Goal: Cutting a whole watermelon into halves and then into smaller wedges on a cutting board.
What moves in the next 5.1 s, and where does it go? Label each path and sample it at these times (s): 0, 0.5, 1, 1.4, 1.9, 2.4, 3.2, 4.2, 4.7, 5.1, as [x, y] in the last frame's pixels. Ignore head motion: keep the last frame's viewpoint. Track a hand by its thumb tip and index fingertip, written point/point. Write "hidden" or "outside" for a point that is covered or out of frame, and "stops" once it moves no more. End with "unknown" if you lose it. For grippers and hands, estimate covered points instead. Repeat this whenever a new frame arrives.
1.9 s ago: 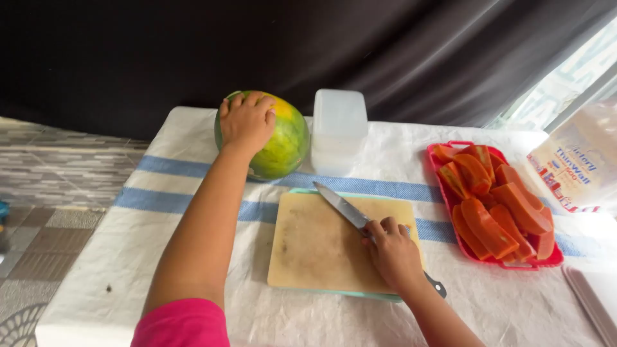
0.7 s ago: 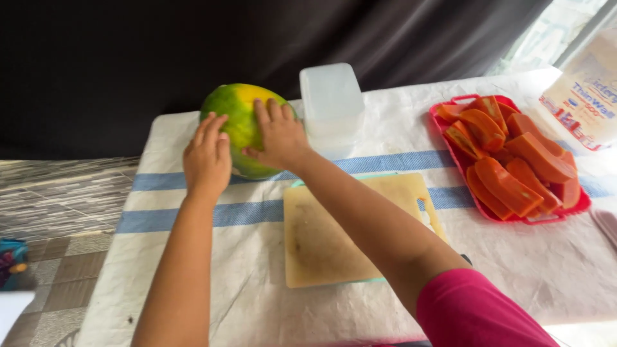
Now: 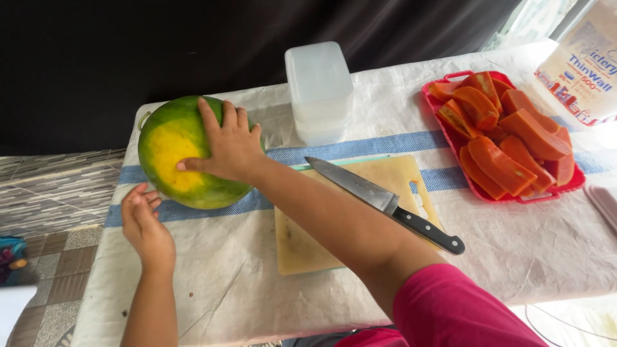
green watermelon with yellow patch: [200, 152] [181, 188] stops
left hand: [134, 199]/[144, 186] [117, 213]/[106, 195] [133, 223]/[104, 211] [198, 270]/[197, 274] [250, 259]/[249, 250] [242, 263]/[253, 251] [253, 263]/[259, 254] [251, 267]/[255, 256] [250, 272]/[255, 262] [255, 268]/[259, 257]
right hand: [178, 166]/[201, 101] [206, 238]/[147, 183] [220, 186]/[201, 137] [365, 207]/[362, 189] [421, 215]/[417, 200] [412, 218]/[408, 203] [411, 222]/[405, 207] [405, 223]/[402, 207] [409, 226]/[401, 211] [410, 222]/[403, 209]

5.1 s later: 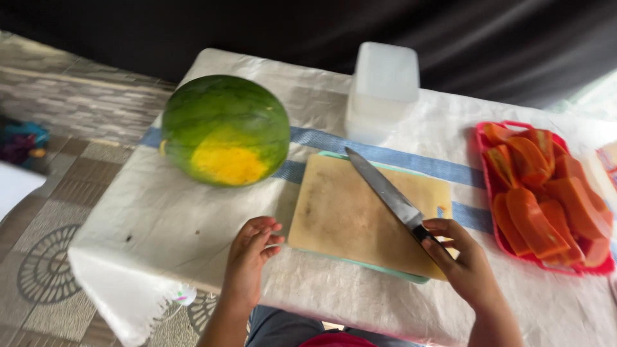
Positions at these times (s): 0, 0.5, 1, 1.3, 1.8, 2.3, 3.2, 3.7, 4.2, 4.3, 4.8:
left hand: [267, 229]/[273, 222] [273, 229]/[280, 223] [280, 228]/[287, 224] [282, 228]/[288, 225] [274, 231]/[282, 228] [273, 229]/[281, 225] [271, 232]/[280, 227] [274, 231]/[280, 229] [272, 233]/[279, 230] [272, 233]/[280, 230] [254, 220]/[257, 214]
right hand: [427, 242]/[424, 228] [430, 241]/[429, 227] [435, 242]/[432, 225] [434, 240]/[434, 224] [429, 241]/[435, 216] [433, 247]/[429, 218] [434, 248]/[425, 224] [422, 231]/[416, 209] [435, 241]/[430, 218] [434, 241]/[428, 220] [431, 250]/[423, 228]

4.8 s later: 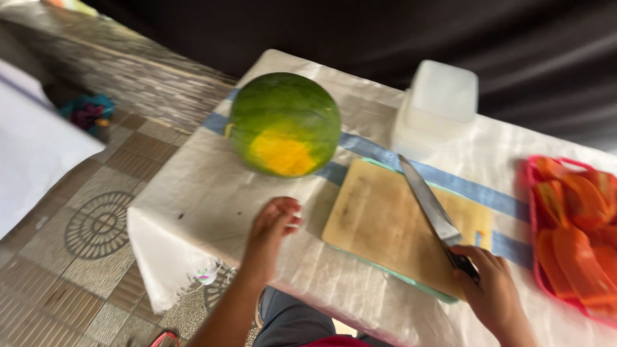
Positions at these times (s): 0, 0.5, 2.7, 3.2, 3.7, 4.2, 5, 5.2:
green watermelon with yellow patch: [284, 124] [279, 125] [272, 157] [272, 163] [276, 174] [274, 195] [272, 222] [265, 233]
black-handled kitchen knife: [443, 227] [443, 227] [506, 259] [503, 278] stops
left hand: [292, 211]/[295, 206] [272, 89]/[260, 76] [273, 188]/[239, 152] [274, 217]/[245, 177] [211, 224]/[188, 208] [182, 217]/[185, 206] [179, 224]/[215, 216] [182, 221]/[221, 212]
right hand: [459, 274]/[454, 251] [464, 281]/[462, 261] [492, 221]/[509, 192] [322, 115]/[328, 118] [312, 128]/[311, 127] [313, 142]/[299, 150] [325, 164]/[307, 182] [326, 171]/[322, 180]

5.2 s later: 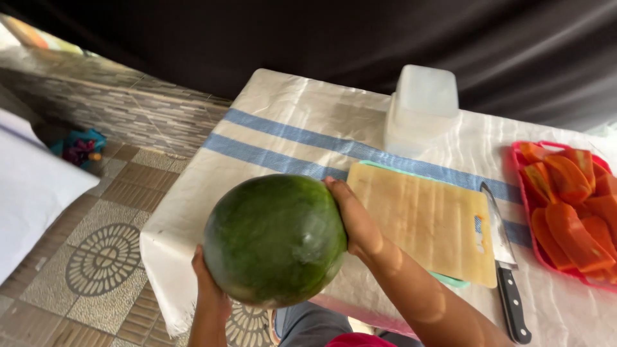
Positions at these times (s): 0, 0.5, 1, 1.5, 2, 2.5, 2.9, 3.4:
green watermelon with yellow patch: [275, 240] [382, 212] [425, 205] [437, 200] [434, 197] [454, 192] [454, 196] [448, 196]
black-handled kitchen knife: [503, 258] [503, 258] [503, 258] [503, 258] [503, 258] [509, 260] [529, 255] outside
left hand: [197, 235]/[231, 224] [292, 189]/[310, 186] [363, 193]/[357, 180] [387, 201]/[360, 170] [385, 213]/[361, 176] [447, 189]/[440, 136] [449, 196]/[436, 142] [464, 187]/[419, 139]
right hand: [329, 174]/[324, 183] [457, 163]/[432, 157] [493, 167]/[479, 168] [504, 175]/[490, 181] [521, 184]/[502, 180] [493, 299]/[502, 260] [521, 290]/[532, 267] outside

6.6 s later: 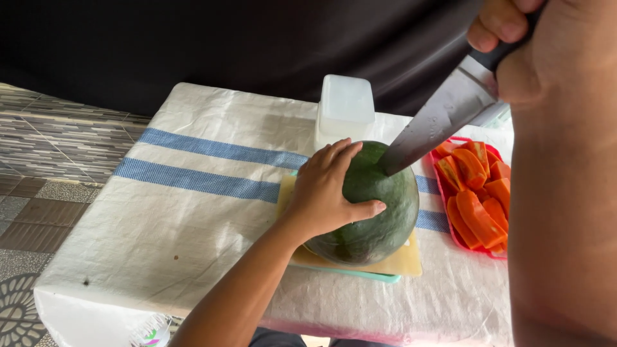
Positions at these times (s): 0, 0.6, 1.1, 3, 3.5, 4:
black-handled kitchen knife: [468, 89] [425, 112] [448, 156] hidden hidden hidden
left hand: [380, 205]/[358, 144] [380, 208]/[356, 146] [374, 213]/[356, 150] [389, 200]/[385, 144] [387, 197]/[390, 155] [388, 202]/[388, 162]
right hand: outside/[553, 4] outside/[449, 18] [527, 66]/[502, 127] unknown

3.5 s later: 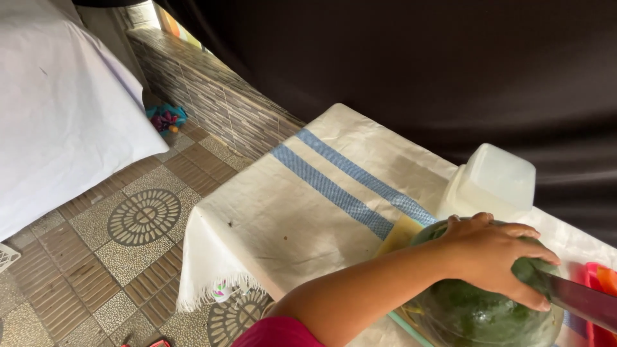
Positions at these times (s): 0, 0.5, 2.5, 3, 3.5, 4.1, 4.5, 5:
green watermelon with yellow patch: [482, 284] [479, 292] [482, 284] [487, 280] [489, 294] [497, 304] [499, 298] [507, 301]
left hand: [545, 306]/[555, 261] [543, 312]/[553, 267] [541, 302]/[557, 262] [548, 306]/[561, 267] [546, 312]/[564, 266] [545, 319]/[566, 276] [548, 317]/[567, 272] [542, 315]/[566, 277]

